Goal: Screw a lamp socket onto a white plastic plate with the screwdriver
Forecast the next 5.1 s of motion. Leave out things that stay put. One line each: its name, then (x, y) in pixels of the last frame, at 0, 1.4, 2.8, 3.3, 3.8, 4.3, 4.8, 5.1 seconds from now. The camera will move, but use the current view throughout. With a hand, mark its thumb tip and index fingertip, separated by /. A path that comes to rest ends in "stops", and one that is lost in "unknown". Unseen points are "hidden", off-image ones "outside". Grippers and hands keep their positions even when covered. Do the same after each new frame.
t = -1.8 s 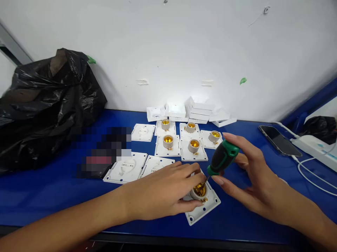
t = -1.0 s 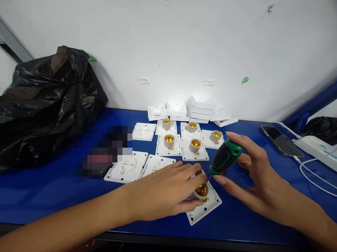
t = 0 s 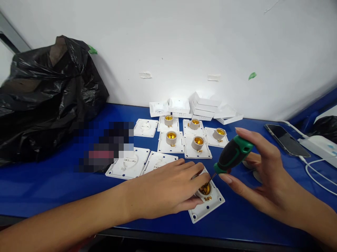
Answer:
green and black screwdriver: (229, 159) (250, 174) (233, 166) (237, 170) (232, 171) (233, 167) (247, 169) (250, 181)
left hand: (202, 204)/(206, 187) (208, 198)/(205, 186) (209, 201)/(210, 186) (209, 201)/(209, 185) (209, 201)/(209, 185) (208, 200)/(209, 186) stops
right hand: (226, 181)/(239, 133) (224, 181)/(271, 160) (222, 179)/(248, 139) (229, 185)/(256, 152) (230, 189)/(245, 152) (220, 177)/(250, 149) (218, 178)/(279, 156) unknown

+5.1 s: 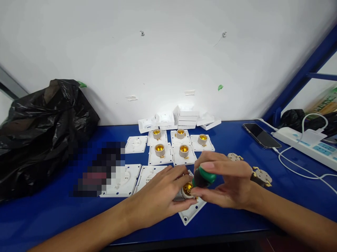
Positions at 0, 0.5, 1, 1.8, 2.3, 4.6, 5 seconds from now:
green and black screwdriver: (203, 177) (197, 174) (197, 168) (200, 175) (196, 165) (199, 171) (201, 169)
left hand: (195, 201)/(191, 194) (196, 203)/(193, 192) (196, 203)/(194, 191) (193, 202)/(196, 193) (192, 205)/(195, 189) (194, 205)/(198, 188) (194, 203)/(199, 187)
right hand: (193, 192)/(204, 166) (199, 190)/(194, 163) (194, 185)/(198, 155) (196, 189)/(202, 163) (199, 183)/(193, 150) (196, 182)/(196, 158) (199, 176)/(201, 154)

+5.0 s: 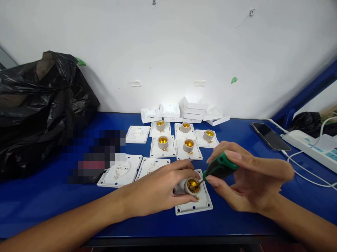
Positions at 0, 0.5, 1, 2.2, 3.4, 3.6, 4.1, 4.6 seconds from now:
green and black screwdriver: (218, 168) (215, 168) (215, 167) (216, 166) (211, 164) (204, 172) (209, 165) (231, 135)
white plate with lamp socket: (193, 193) (193, 193) (194, 193) (196, 193) (198, 194) (199, 195) (198, 194) (196, 179)
left hand: (198, 201)/(204, 185) (197, 201)/(203, 187) (197, 201)/(201, 190) (196, 202)/(201, 192) (195, 201)/(200, 191) (197, 198)/(209, 188) (196, 202)/(202, 190) (196, 185)/(201, 168)
right hand: (209, 175)/(228, 151) (207, 181)/(225, 156) (204, 182)/(222, 154) (207, 184)/(223, 152) (199, 184)/(230, 144) (200, 194)/(204, 164) (202, 184)/(216, 151) (218, 144)/(254, 116)

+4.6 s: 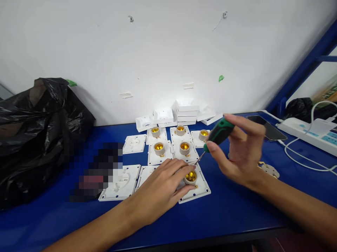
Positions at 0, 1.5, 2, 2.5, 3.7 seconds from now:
green and black screwdriver: (216, 136) (223, 130) (247, 118) (255, 104) (251, 110)
white plate with lamp socket: (192, 183) (203, 186) (203, 186) (200, 185) (136, 143)
empty white plastic plate: (134, 143) (135, 144) (131, 137) (229, 178) (229, 178)
left hand: (195, 187)/(198, 170) (141, 151)/(142, 133) (137, 147)/(135, 123) (222, 186)/(214, 153) (140, 139)/(139, 136)
right hand: (208, 146)/(231, 117) (213, 135)/(229, 107) (228, 127)/(275, 93) (241, 110)/(270, 80) (233, 119)/(266, 87)

